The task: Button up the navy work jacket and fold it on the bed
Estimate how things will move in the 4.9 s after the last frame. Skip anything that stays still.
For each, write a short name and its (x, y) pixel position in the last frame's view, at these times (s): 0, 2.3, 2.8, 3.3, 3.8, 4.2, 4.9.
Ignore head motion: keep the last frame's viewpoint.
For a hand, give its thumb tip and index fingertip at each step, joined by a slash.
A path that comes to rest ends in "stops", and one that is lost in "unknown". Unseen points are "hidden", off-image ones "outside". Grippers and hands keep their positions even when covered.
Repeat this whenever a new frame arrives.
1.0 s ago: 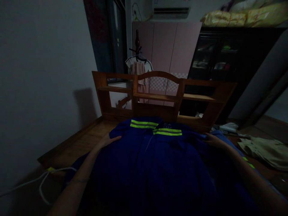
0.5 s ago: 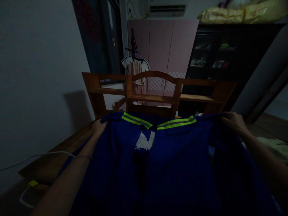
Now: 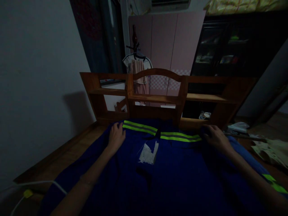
navy work jacket with reflective stripes: (157, 168) (158, 172) (158, 172) (158, 172) (158, 172) (158, 175) (154, 169)
right hand: (203, 133)/(202, 126) (167, 160)/(164, 154) (167, 160)/(163, 154) (168, 160)/(163, 152) (167, 159)/(164, 149) (165, 147)/(162, 143) (161, 145)/(161, 139)

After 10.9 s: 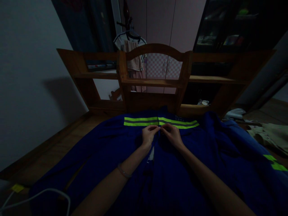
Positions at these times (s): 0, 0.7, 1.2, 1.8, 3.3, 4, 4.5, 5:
navy work jacket with reflective stripes: (156, 157) (155, 158) (155, 157) (155, 157) (156, 157) (153, 161) (153, 164) (155, 171)
left hand: (160, 128)/(158, 127) (160, 127)/(159, 127) (162, 127)/(159, 124) (161, 127)/(160, 126) (161, 128)/(159, 126) (150, 153)/(148, 151) outside/(130, 206) outside
right hand: (162, 128)/(161, 129) (163, 127)/(163, 127) (163, 128)/(164, 126) (164, 129)/(163, 128) (164, 127)/(164, 127) (172, 199)/(163, 183) unknown

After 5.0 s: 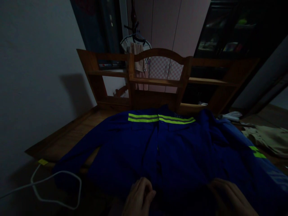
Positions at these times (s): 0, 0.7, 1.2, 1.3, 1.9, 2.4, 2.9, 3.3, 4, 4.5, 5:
navy work jacket with reflective stripes: (158, 151) (158, 152) (157, 152) (156, 151) (157, 150) (159, 150) (158, 151) (157, 150) (157, 139) (158, 140) (158, 141)
left hand: (151, 188)/(151, 195) (118, 134)/(107, 125) (111, 113)/(111, 111) (114, 113)/(115, 110) (142, 163)/(139, 163) (152, 171)/(153, 175) (155, 141)/(157, 140) (152, 133)/(154, 134) (159, 128)/(160, 128) stops

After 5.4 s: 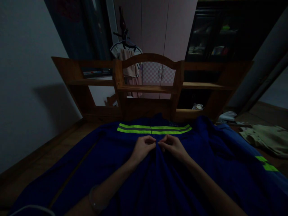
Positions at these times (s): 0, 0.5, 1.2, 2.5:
navy work jacket with reflective stripes: (155, 162) (156, 165) (157, 170) (158, 172)
left hand: (159, 144)/(158, 142) (162, 143)/(159, 142) (160, 147)/(156, 144) (160, 149)/(158, 149)

